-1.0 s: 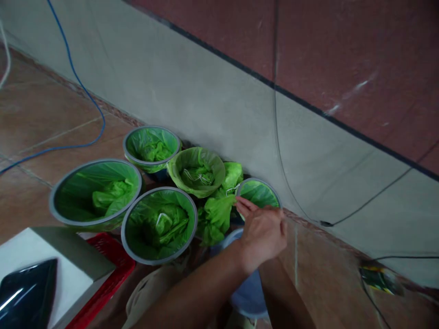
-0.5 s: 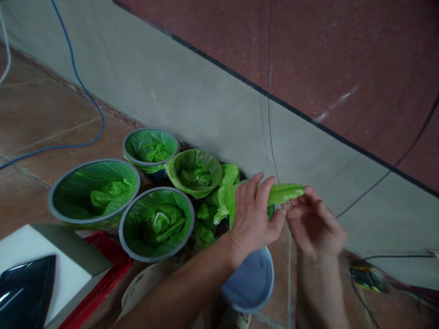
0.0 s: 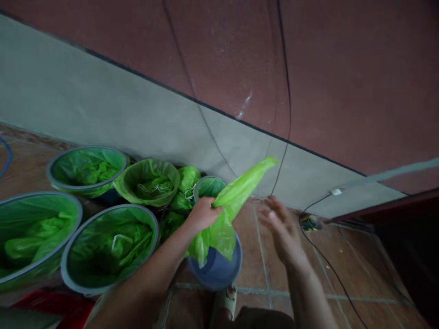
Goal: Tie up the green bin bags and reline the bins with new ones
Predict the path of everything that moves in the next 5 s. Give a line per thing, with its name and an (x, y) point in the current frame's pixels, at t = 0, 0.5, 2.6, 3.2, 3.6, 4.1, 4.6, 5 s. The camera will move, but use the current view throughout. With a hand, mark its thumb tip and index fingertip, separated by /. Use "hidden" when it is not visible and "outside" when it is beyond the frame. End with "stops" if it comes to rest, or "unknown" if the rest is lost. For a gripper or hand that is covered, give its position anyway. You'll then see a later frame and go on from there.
green plastic bin bag: (225, 208) (241, 228) (258, 255) (236, 236) (247, 239) (245, 246) (237, 229) (228, 227)
left hand: (221, 207)/(220, 212) (235, 235)/(228, 230) (214, 245)/(211, 238) (185, 202)/(181, 205) (228, 215)/(227, 193) (254, 227)/(250, 225) (219, 186)/(212, 191) (214, 182)/(207, 190)
right hand: (268, 212)/(270, 198) (277, 231)/(276, 229) (308, 242)/(307, 233) (290, 242)/(286, 234) (285, 236)/(281, 232) (252, 246)/(254, 227) (270, 236)/(267, 229) (257, 242)/(246, 246)

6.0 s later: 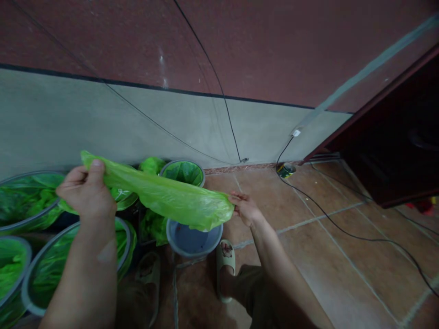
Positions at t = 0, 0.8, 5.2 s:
left hand: (101, 165)/(98, 173) (102, 167)/(79, 163) (91, 192)/(101, 195)
right hand: (227, 196)/(231, 193) (231, 192)/(229, 191) (224, 240)/(215, 243)

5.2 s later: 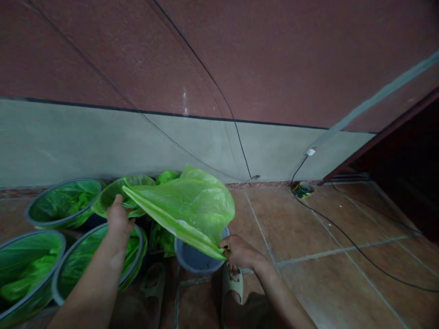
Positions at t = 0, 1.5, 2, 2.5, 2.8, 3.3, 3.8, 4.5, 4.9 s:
green plastic bin bag: (187, 208) (200, 275) (194, 253) (189, 232) (190, 230) (179, 266) (177, 280) (170, 295) (172, 286)
left hand: (120, 198)/(127, 200) (128, 280)/(132, 262) (111, 271)/(107, 238) (113, 280)/(114, 239) (114, 270)/(123, 250) (68, 269)/(73, 258) (97, 259)/(88, 266) outside/(84, 294) (71, 322)/(68, 291)

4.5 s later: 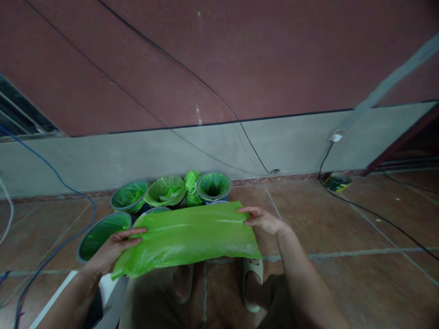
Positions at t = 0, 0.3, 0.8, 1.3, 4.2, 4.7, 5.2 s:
green plastic bin bag: (191, 237) (193, 236) (195, 225) (190, 219) (225, 227) (222, 225) (220, 230)
left hand: (144, 241)/(147, 231) (144, 237)/(141, 224) (150, 227)/(147, 229) (144, 216)/(144, 216) (213, 202)/(219, 198) (220, 212)/(218, 207) unknown
right hand: (246, 226)/(238, 212) (242, 224)/(237, 216) (242, 206)/(241, 210) (245, 212)/(241, 213) unknown

